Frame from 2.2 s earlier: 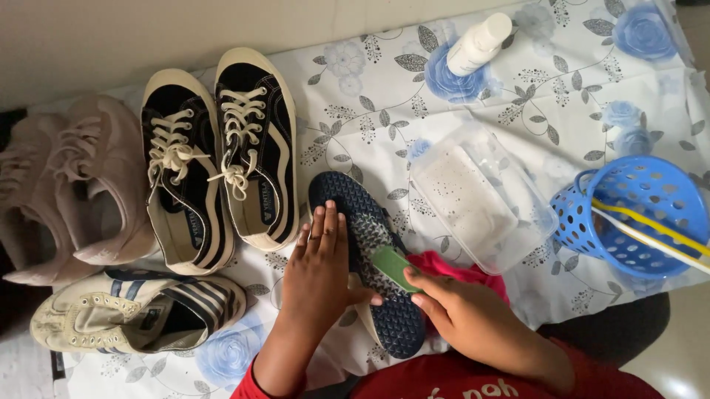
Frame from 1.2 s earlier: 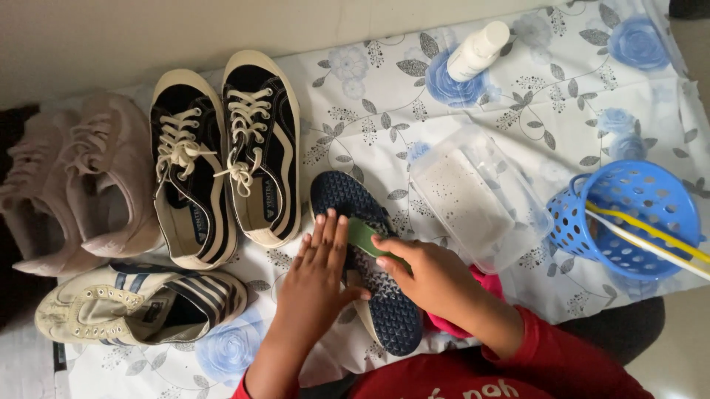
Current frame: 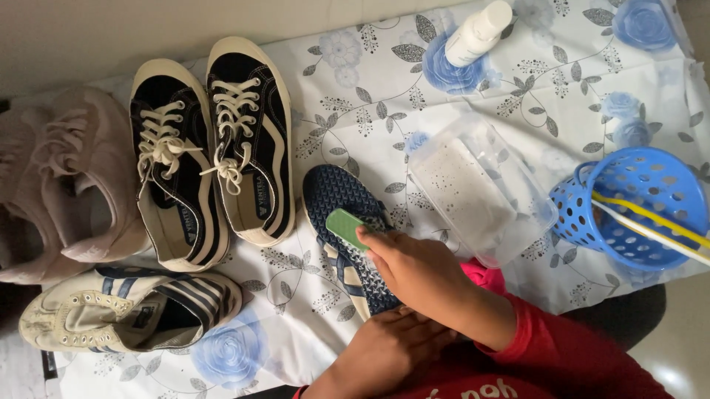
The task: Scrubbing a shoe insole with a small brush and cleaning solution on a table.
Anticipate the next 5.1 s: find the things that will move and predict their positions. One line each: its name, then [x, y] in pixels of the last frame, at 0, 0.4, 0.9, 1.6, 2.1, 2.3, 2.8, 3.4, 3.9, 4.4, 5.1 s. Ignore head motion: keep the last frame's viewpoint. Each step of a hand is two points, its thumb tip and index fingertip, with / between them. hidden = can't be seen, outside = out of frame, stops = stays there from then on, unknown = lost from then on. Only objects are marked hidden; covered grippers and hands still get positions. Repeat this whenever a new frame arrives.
green scrubbing brush: [355, 234] [366, 247] [347, 242] [380, 264] [363, 250] [355, 238] [410, 273] [355, 226] [378, 235] [398, 260] [365, 205]
left hand: [436, 347]/[457, 332] [436, 345]/[452, 335] [439, 346]/[446, 337] [442, 340]/[440, 342] [441, 349]/[448, 337] [442, 349]/[455, 332] [440, 346]/[446, 331] [446, 352]/[453, 333] [444, 349]/[448, 334] [446, 347]/[444, 330] [445, 348]/[454, 327]
right hand: [373, 254]/[360, 231] [388, 269]/[372, 246] [367, 262]/[353, 240] [404, 290]/[388, 264] [381, 274]/[370, 250] [373, 259]/[361, 236] [434, 304]/[416, 271] [373, 251]/[362, 226] [396, 263]/[384, 234] [418, 292]/[405, 260] [379, 230]/[373, 203]

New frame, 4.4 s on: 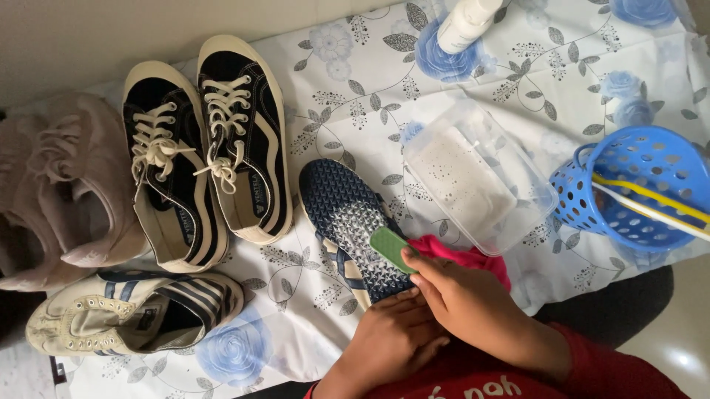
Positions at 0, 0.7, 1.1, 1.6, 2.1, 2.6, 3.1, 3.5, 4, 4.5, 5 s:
green scrubbing brush: [397, 253] [361, 198] [349, 188] [367, 205] [389, 246] [368, 238] [337, 208] [378, 251] [355, 231] [438, 196] [504, 190]
left hand: [449, 337]/[446, 321] [447, 339]/[457, 317] [448, 340]/[458, 316] [444, 333]/[456, 313] [446, 329]/[447, 322] [444, 335]/[447, 329] [444, 333]/[454, 312] [443, 331]/[448, 317] [443, 334]/[452, 318] [447, 339]/[456, 314] [507, 281]/[519, 261]
right hand: [419, 283]/[405, 252] [377, 223]/[369, 197] [362, 212]/[356, 187] [382, 232]/[373, 204] [408, 270]/[393, 243] [385, 259]/[376, 234] [353, 231]/[345, 206] [401, 273]/[385, 251] [376, 251]/[362, 230] [451, 233]/[432, 185] [525, 215]/[513, 195]

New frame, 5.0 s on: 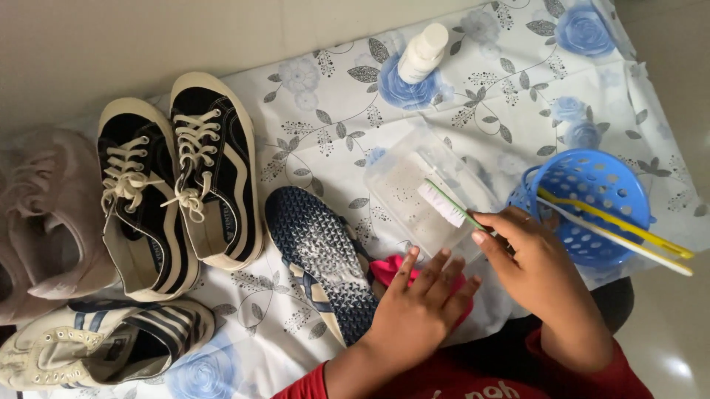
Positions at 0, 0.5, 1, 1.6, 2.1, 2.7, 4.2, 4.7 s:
green scrubbing brush: [460, 212] [457, 218] [421, 201] [415, 201] [418, 214] [426, 208] [430, 189] [420, 217]
clear plastic container: [430, 193] [423, 209] stops
left hand: [465, 299]/[476, 280] [430, 290]/[442, 278] [433, 303]/[417, 257] [432, 306]/[416, 256] [433, 305]/[415, 256] [432, 306]/[416, 257] [429, 304]/[419, 257] [432, 288]/[387, 236]
right hand: [479, 235]/[470, 216] [482, 241]/[468, 226] [445, 232]/[429, 213] [439, 237]/[425, 215] [436, 249]/[425, 227] [452, 233]/[438, 206] [459, 247]/[436, 199] [453, 274]/[442, 219]

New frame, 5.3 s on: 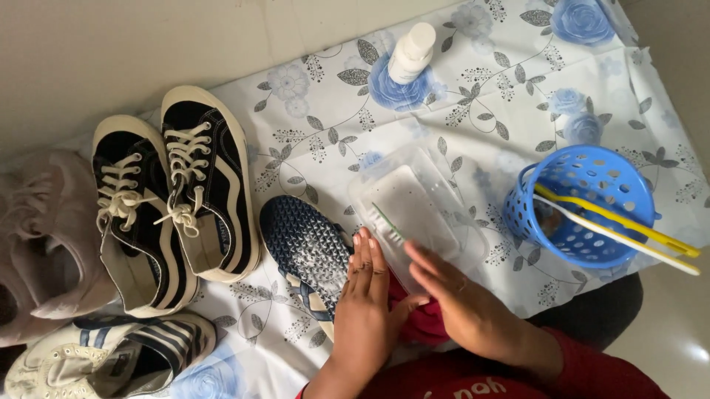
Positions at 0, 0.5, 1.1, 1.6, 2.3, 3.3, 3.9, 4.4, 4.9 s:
green scrubbing brush: [397, 236] [402, 236] [417, 224] [418, 228] [407, 241] [418, 244] [408, 255] [423, 232] [432, 221]
left hand: [429, 296]/[374, 241] [423, 291]/[377, 243] [428, 298]/[372, 240] [429, 297]/[375, 240] [416, 290]/[377, 240] [423, 293]/[378, 241] [396, 286]/[379, 240] [420, 292]/[377, 240] [427, 297]/[378, 240]
right hand: [437, 288]/[411, 267] [431, 293]/[411, 281] [437, 290]/[416, 284] [443, 287]/[421, 280] [426, 314]/[410, 305] [424, 330]/[413, 326] [424, 332]/[410, 319] [421, 326]/[416, 319] [444, 304]/[432, 303]

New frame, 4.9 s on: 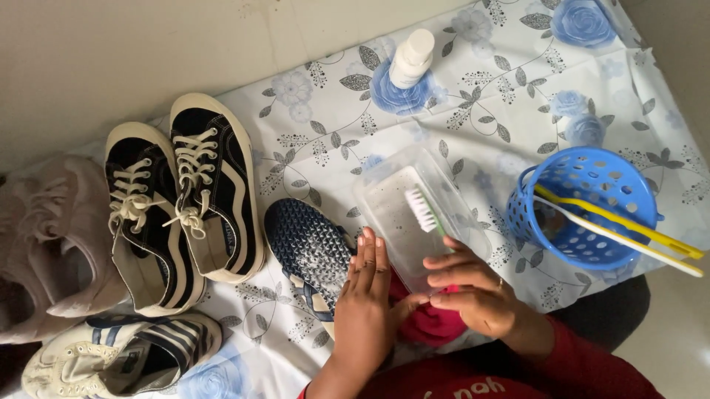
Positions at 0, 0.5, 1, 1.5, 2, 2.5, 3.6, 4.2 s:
green scrubbing brush: [432, 222] [406, 247] [415, 254] [429, 254] [416, 252] [408, 251] [414, 259] [418, 242]
left hand: [429, 297]/[379, 241] [417, 285]/[383, 242] [434, 283]/[436, 275] [439, 271]/[441, 262] [439, 303]/[376, 239] [431, 294]/[376, 240] [426, 292]/[381, 240] [442, 297]/[380, 241]
right hand: [444, 303]/[431, 302] [415, 334]/[405, 338] [447, 285]/[440, 290] [451, 289]/[459, 280] [441, 292]/[430, 252] [437, 303]/[424, 292] [428, 317]/[414, 302] [436, 301]/[438, 295]

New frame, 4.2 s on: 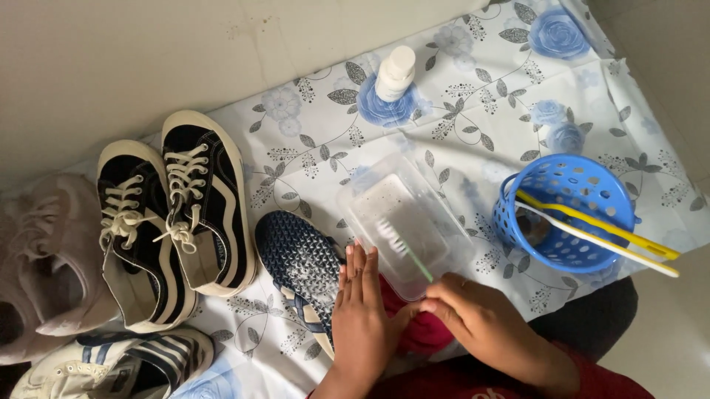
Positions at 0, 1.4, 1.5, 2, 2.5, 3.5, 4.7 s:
green scrubbing brush: [407, 250] [404, 249] [397, 258] [397, 261] [395, 252] [351, 280] [340, 283]
left hand: [432, 305]/[370, 251] [423, 300]/[368, 251] [419, 300]/[370, 252] [418, 299]/[369, 251] [422, 299]/[370, 251] [400, 360]/[406, 350] [386, 382]/[379, 358]
right hand: [426, 309]/[428, 303] [423, 312]/[424, 307] [420, 313]/[418, 310] [417, 314]/[416, 312] [423, 311]/[419, 312] [393, 319]/[371, 285] [368, 307]/[356, 291]

